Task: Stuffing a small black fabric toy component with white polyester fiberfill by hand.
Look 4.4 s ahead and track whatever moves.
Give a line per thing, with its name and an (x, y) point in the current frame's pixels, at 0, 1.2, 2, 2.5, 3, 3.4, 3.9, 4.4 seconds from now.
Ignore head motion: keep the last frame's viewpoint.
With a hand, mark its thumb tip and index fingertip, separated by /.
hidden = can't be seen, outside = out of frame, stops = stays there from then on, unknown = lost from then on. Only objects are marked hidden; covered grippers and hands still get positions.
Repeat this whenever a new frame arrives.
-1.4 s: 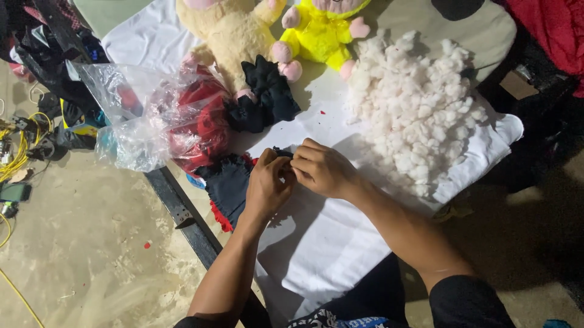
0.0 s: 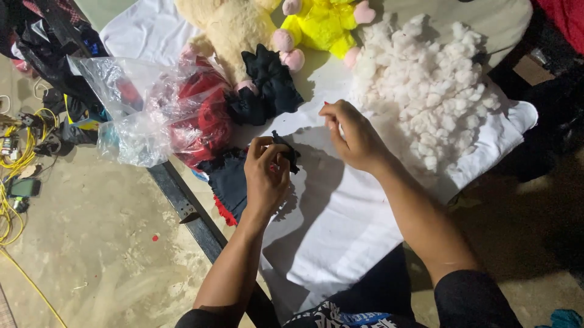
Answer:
small black fabric toy piece: (287, 155) (292, 149) (293, 149) (292, 149) (292, 149) (290, 147) (290, 144) (294, 144)
left hand: (280, 154)/(287, 154) (288, 157)/(292, 145) (291, 161)/(296, 148) (291, 162)/(296, 148) (292, 165)/(296, 147) (287, 163)/(294, 152) (285, 160)/(290, 155) (288, 158)/(285, 143)
right hand: (333, 123)/(321, 116) (314, 134)/(304, 135) (310, 141)/(303, 140) (311, 139)/(304, 138) (303, 145)/(297, 145) (322, 150)/(313, 148) (321, 150)/(305, 150) (301, 152)/(303, 151)

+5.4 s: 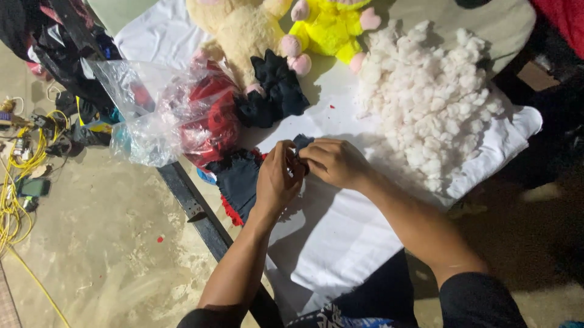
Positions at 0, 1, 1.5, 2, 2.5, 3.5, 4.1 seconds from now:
small black fabric toy piece: (301, 149) (300, 149) (292, 149) (287, 148) (285, 148) (286, 151) (292, 153)
left hand: (296, 165)/(296, 147) (294, 159)/(291, 148) (284, 152)/(293, 152) (279, 157)/(292, 150) (282, 157)/(287, 148) (293, 164)/(288, 141) (297, 167)/(298, 158)
right hand: (306, 158)/(299, 155) (309, 161)/(303, 152) (345, 139)/(327, 134) (349, 134)/(340, 123) (368, 118)/(362, 114) (360, 129)/(357, 118) (339, 138)/(329, 132)

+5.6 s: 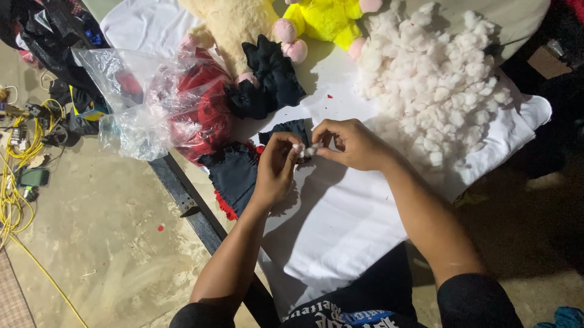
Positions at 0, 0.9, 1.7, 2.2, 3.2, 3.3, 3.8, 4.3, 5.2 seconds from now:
small white fiberfill tuft: (303, 150) (280, 148) (303, 151) (294, 149) stops
right hand: (323, 151)/(315, 143) (344, 107)/(340, 111) (314, 153)/(310, 138) (318, 138)/(317, 137) (330, 128)/(327, 109) (311, 152)/(311, 130) (322, 124)/(324, 124) (354, 95)/(339, 80) (338, 109)/(330, 106)

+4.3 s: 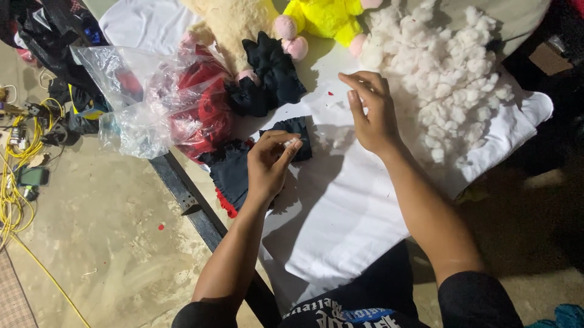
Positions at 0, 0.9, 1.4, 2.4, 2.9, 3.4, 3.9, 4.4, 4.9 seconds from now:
wispy white fiberfill tuft: hidden hidden hidden (321, 138) (318, 141) (323, 120) (298, 136) hidden hidden
left hand: (299, 144)/(296, 138) (298, 142)/(297, 139) (300, 144)/(299, 135) (293, 145)/(295, 141) (295, 143)/(296, 139) (298, 141)/(300, 141) (298, 144)/(296, 127) (290, 143)/(277, 118) (295, 145)/(295, 128)
right hand: (353, 91)/(338, 76) (337, 105)/(329, 102) (308, 138)/(303, 136) (322, 134)/(315, 132) (315, 134)/(312, 126) (320, 118)/(321, 113) (300, 135)/(301, 135) (303, 141)/(295, 130) (311, 162)/(310, 156)

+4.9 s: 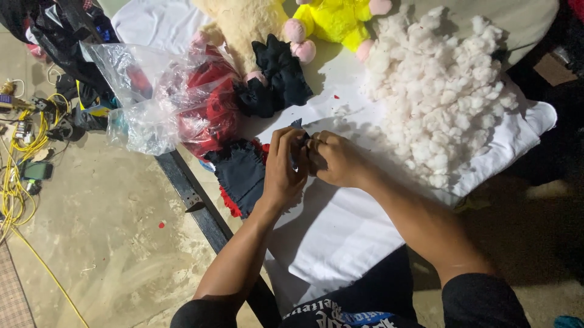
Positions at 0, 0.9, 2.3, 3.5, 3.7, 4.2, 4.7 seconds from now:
small black fabric toy piece: (300, 140) (300, 142) (308, 157) (308, 163) (309, 162) (313, 162) (302, 143)
left hand: (304, 146)/(305, 128) (296, 151)/(291, 126) (296, 139)/(302, 139) (303, 143)/(306, 144) (300, 141)/(303, 143) (307, 147)/(311, 145) (316, 154)/(296, 137)
right hand: (318, 164)/(317, 158) (313, 153)/(301, 145) (301, 165)/(324, 165) (312, 171)/(338, 177) (305, 168)/(329, 172) (307, 174)/(326, 172) (304, 169)/(312, 154)

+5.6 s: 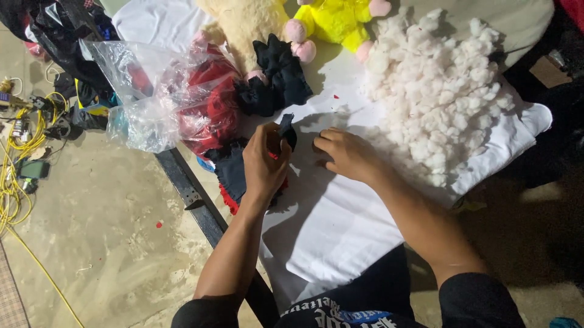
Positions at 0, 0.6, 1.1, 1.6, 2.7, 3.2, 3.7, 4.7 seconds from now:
left hand: (283, 143)/(281, 130) (283, 140)/(283, 134) (285, 141)/(286, 137) (284, 142)/(285, 138) (286, 142)/(286, 135) (287, 143)/(280, 130) (289, 141)/(285, 138) (298, 143)/(296, 143)
right hand: (329, 161)/(315, 144) (333, 133)/(312, 128) (319, 139)/(319, 141) (329, 137)/(322, 138) (328, 134)/(320, 134) (344, 141)/(315, 142) (327, 130)/(331, 130) (324, 129)/(309, 128)

